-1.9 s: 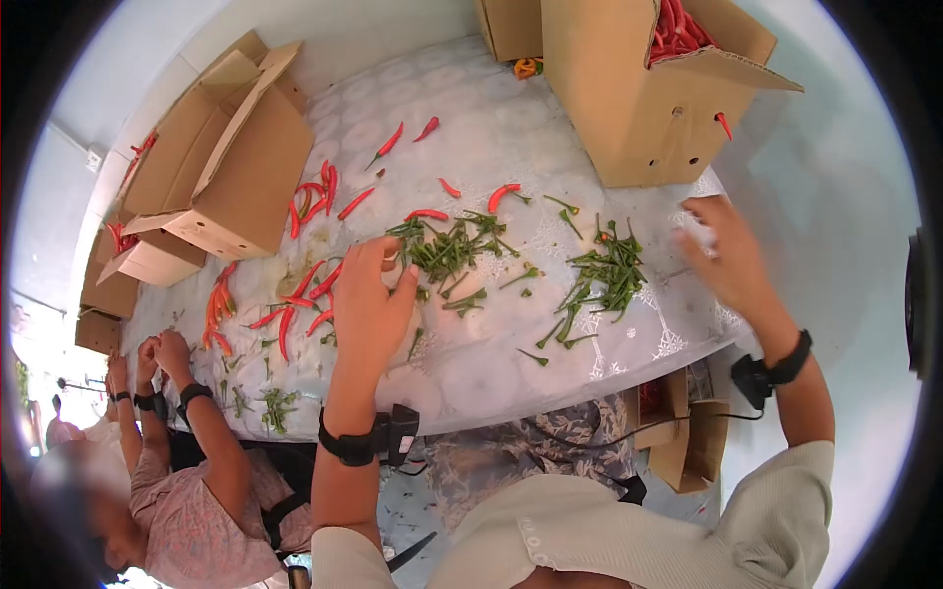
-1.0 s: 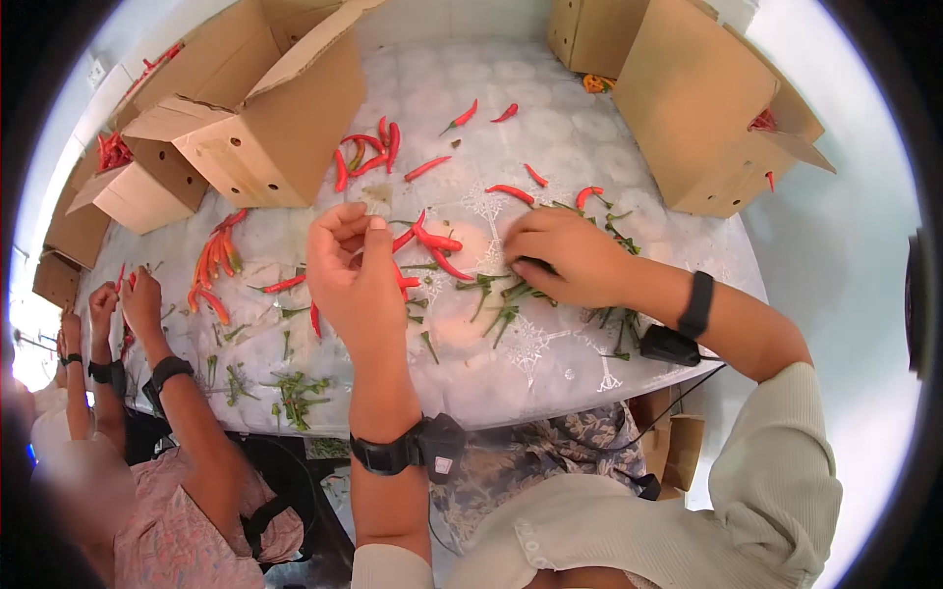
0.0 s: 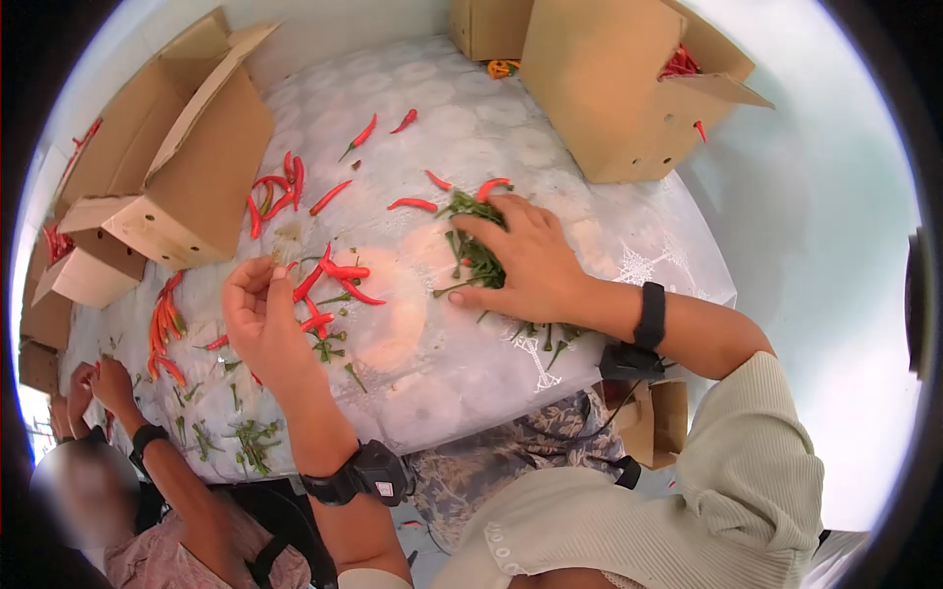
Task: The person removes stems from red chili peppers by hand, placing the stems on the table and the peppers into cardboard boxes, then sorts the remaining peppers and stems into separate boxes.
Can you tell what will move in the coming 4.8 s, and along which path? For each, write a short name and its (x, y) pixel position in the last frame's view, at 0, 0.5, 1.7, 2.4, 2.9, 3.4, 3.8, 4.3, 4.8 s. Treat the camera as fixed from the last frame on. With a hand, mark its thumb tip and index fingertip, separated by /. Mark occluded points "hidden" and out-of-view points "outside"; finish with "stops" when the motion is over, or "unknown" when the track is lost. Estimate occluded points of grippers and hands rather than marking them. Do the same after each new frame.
bunch of green chili stems: (480, 247) (482, 255) (687, 233) hidden hidden hidden hidden hidden hidden
bunch of green chili stems: (557, 333) (557, 333) (557, 333) (514, 291) (402, 255) (469, 280) (632, 233) hidden hidden
left hand: (276, 269)/(263, 258) (288, 268)/(277, 255) (465, 391)/(442, 329) (459, 314)/(446, 301) (272, 327)/(265, 322) (265, 340)/(259, 339) (267, 338)/(263, 338) (274, 333)/(262, 325) (302, 203)/(297, 200)
right hand: (463, 292)/(467, 225) (486, 288)/(482, 267) (700, 212)/(706, 202) (514, 331)/(501, 252) (394, 297)/(382, 245) (469, 292)/(464, 275) (627, 233)/(627, 221) (708, 194)/(711, 185) (513, 198)/(506, 180)

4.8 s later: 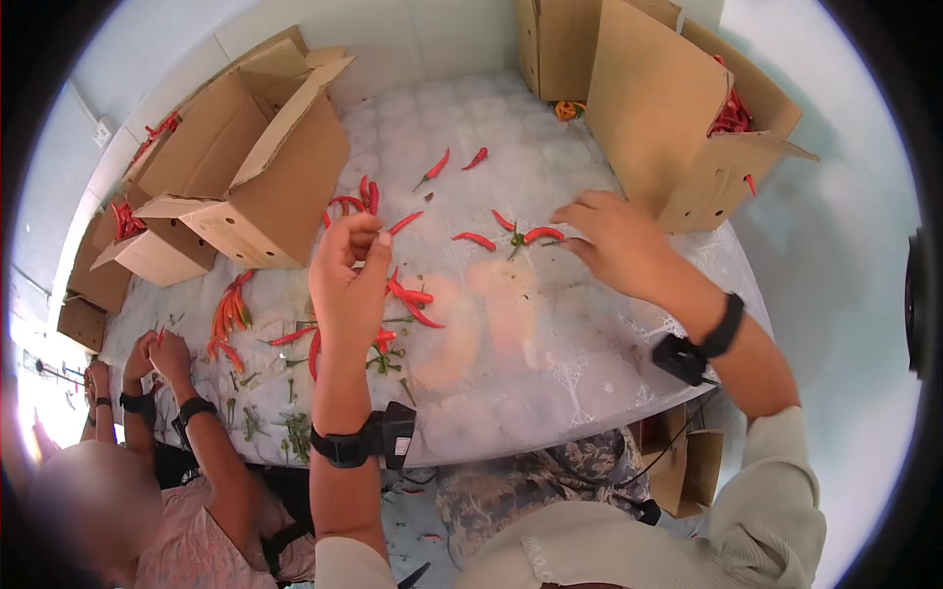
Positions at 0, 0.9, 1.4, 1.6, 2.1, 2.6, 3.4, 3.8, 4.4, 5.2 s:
curved red chili: (542, 233) (489, 154) (491, 171) (467, 205) hidden hidden hidden hidden hidden hidden
short dark red chili: (476, 158) (476, 162) (480, 179) (460, 224) hidden hidden hidden hidden hidden hidden
red chili with green stem: (436, 166) (436, 166) (436, 166) (436, 166) (436, 166) (436, 166) (436, 166) (416, 246) (407, 284) (437, 307)
bunch of red chilies: (355, 202) (355, 202) (355, 202) (355, 202) (337, 215) (364, 275) (384, 281) (384, 281) (384, 281) hidden
left hand: (381, 232)/(375, 228) (334, 257)/(330, 259) (312, 263)/(307, 265) (308, 264)/(304, 263) (267, 273)/(260, 271) (259, 275)/(252, 273) (405, 308)/(396, 294) (333, 255)/(335, 248) (387, 266)/(387, 258) (422, 301)/(425, 293)
right hand: (570, 245)/(565, 228) (478, 168)/(483, 159) (476, 182)/(483, 177) (448, 220)/(457, 217) (337, 223)/(353, 188) (380, 286)/(354, 286) (479, 260)/(466, 252) (419, 248)/(431, 244) (400, 257)/(398, 251) (419, 276)/(437, 279)

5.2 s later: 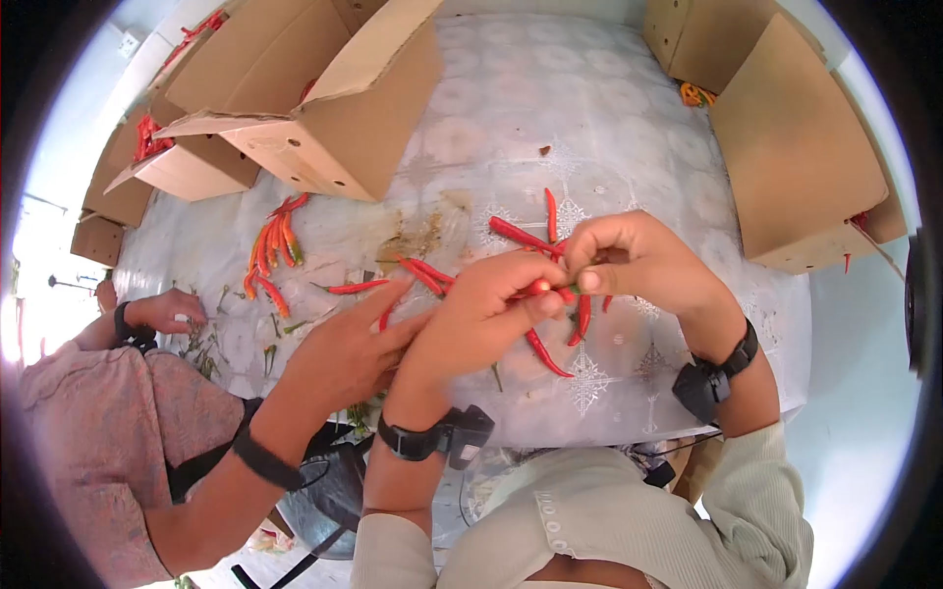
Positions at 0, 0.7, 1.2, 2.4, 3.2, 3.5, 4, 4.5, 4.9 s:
red chili with green stem: (542, 286) (492, 236) (479, 265) hidden hidden hidden hidden hidden hidden
arched red chili: (571, 284) (571, 284) (571, 284) (571, 284) (571, 284) (571, 284) (571, 284) (554, 297) (541, 307)
handful of small red chilies: hidden (607, 249) (607, 249) (620, 225) (547, 248) (556, 250) (639, 261) (640, 296) (808, 367)
left hand: (559, 302)/(559, 290) (513, 257)/(503, 239) (538, 275)/(491, 265) (556, 269)/(555, 228) (406, 242)/(403, 229) (473, 231)/(467, 212) (555, 251)/(547, 239) (575, 321)/(574, 304) (532, 331)/(520, 317)
right hand: (575, 284)/(583, 283) (837, 359)/(843, 343) (628, 297)/(636, 276) (623, 239)/(616, 223) (556, 263)/(555, 248) (564, 268)/(560, 249) (653, 266)/(647, 247) (653, 300)/(652, 288) (801, 365)/(795, 360)

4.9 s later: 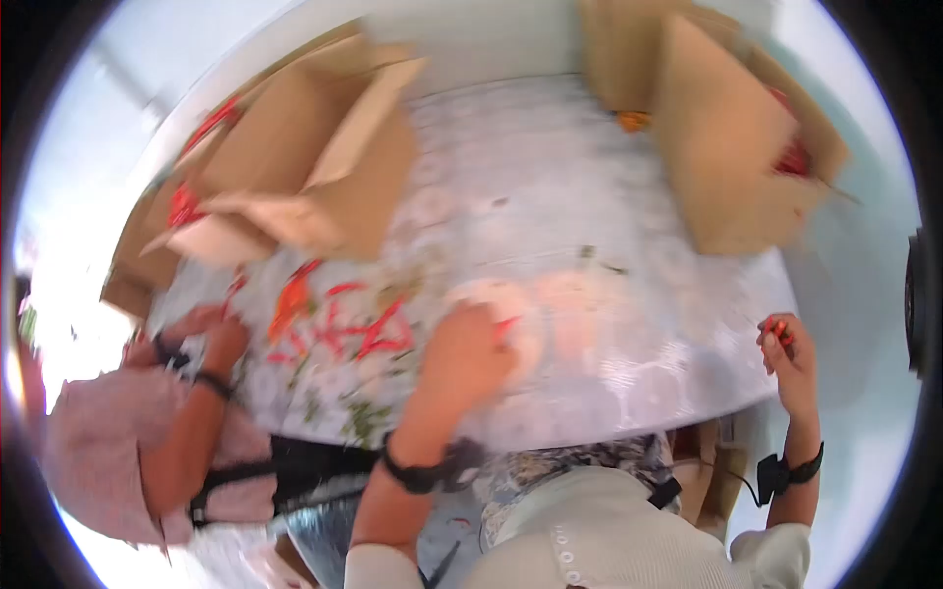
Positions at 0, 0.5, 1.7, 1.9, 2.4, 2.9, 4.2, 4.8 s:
arched red chili: (504, 327) (445, 312) hidden hidden hidden hidden hidden hidden
handful of small red chilies: (776, 331) (769, 433) hidden hidden hidden hidden hidden hidden
left hand: (497, 346)/(487, 336) (435, 325)/(430, 307) (331, 319)/(311, 297) (403, 347)/(387, 315) (303, 327)/(293, 323) (317, 344)/(306, 337) (364, 420)/(350, 407) (407, 378)/(394, 368)
right hand: (768, 332)/(763, 330) (763, 437)/(766, 437) (660, 328)/(656, 307) (584, 363)/(574, 349) (535, 358)/(527, 345) (537, 359)/(531, 348) (628, 399)/(622, 389) (826, 320)/(838, 293)

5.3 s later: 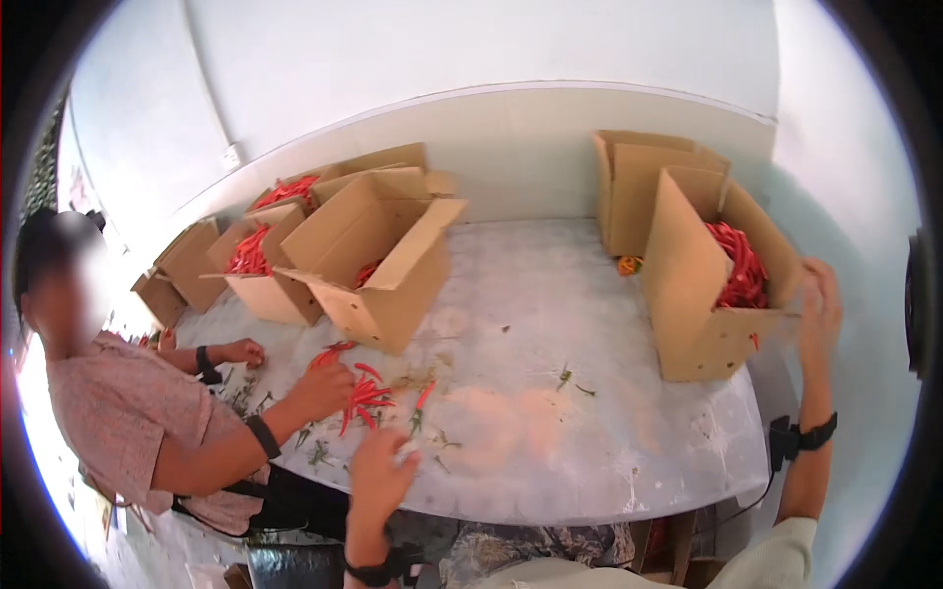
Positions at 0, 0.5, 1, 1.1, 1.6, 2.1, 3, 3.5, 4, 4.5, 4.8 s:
cardboard box of red chilies: (715, 280) (715, 278) (668, 288) (631, 298) (477, 315) (474, 296) (452, 271) stops
cardboard box of green chilies: (637, 191) (637, 191) (637, 191) (637, 191) (637, 191) (637, 191) (658, 203) (674, 218) (662, 150) (643, 211) (641, 227)
left hand: (419, 461)/(405, 442) (672, 311)/(666, 316) (592, 318)/(604, 324) (546, 332)/(562, 331) (440, 419)/(412, 395) (526, 416)/(441, 383) (583, 408)/(579, 391) (570, 406)/(563, 397) (569, 401)/(565, 393) (565, 406)/(562, 400) (569, 406)/(568, 401)
right hand: (807, 279)/(803, 264) (774, 311)/(751, 303) (694, 342)/(680, 330) (667, 342)/(652, 328) (571, 369)/(572, 352) (551, 352)/(548, 337) (683, 195)/(678, 166) (693, 259)/(695, 258) (678, 192)/(685, 187) (660, 248)/(660, 245) (659, 264)/(658, 261)

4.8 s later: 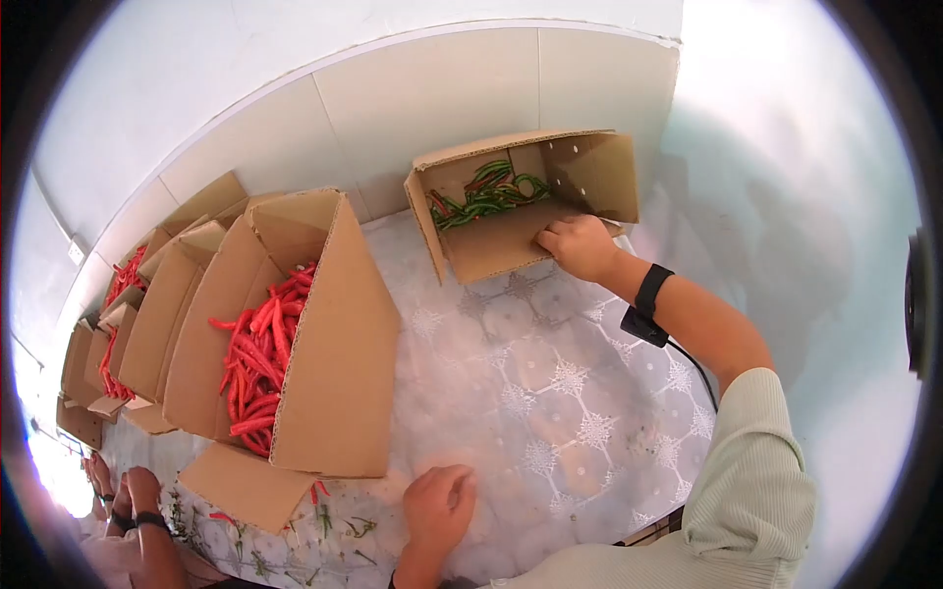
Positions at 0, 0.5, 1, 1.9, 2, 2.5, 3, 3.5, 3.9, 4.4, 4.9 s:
cardboard box of green chilies: (519, 199) (509, 177) (497, 157) stops
bunch of orange chilies: (536, 253) (536, 253) (536, 253) (536, 253) (515, 280) (498, 288) (498, 288) (514, 280) (501, 283) (516, 289) (516, 289)
small green chili: (526, 265) (526, 265) (526, 265) (526, 265) (526, 265) (510, 253) hidden hidden hidden hidden hidden
right hand: (550, 249)/(549, 244) (559, 228)/(555, 215) (523, 158)/(514, 127) (526, 266)/(523, 253) (531, 270)/(529, 261) (527, 261)/(530, 252) (502, 94)/(505, 87) (532, 260)/(549, 241) (498, 295)/(510, 263) (515, 262)/(512, 250) (500, 305)/(481, 300)

